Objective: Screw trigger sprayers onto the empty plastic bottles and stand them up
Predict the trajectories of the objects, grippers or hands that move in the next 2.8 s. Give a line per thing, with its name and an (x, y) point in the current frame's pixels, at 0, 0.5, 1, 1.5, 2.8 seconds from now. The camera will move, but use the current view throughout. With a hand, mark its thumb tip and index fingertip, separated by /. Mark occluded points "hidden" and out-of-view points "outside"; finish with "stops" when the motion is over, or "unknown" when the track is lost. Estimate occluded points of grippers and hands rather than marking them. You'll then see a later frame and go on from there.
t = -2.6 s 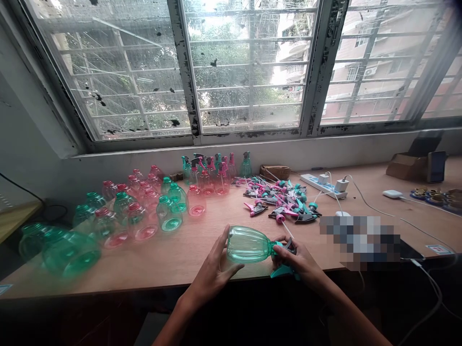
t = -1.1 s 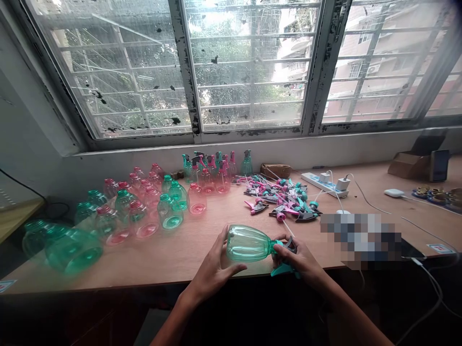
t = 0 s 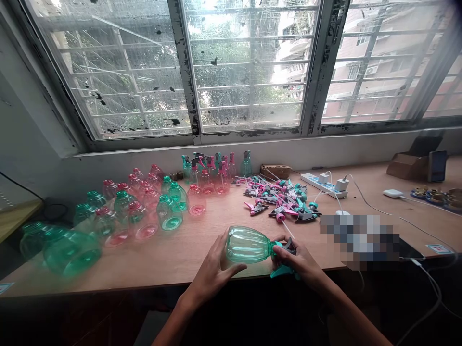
translucent green plastic bottle: (248, 245) (248, 244) (248, 244) (247, 246) (256, 272)
teal and grey trigger sprayer: (285, 259) (286, 259) (285, 260) (285, 261) (304, 275)
left hand: (244, 264)/(234, 227) (246, 266)/(234, 229) (244, 267)/(230, 226) (242, 264)/(232, 227) (239, 292)/(242, 258)
right hand: (274, 247)/(273, 245) (274, 247)/(273, 246) (273, 248)/(272, 247) (274, 245)/(273, 255) (284, 247)/(288, 263)

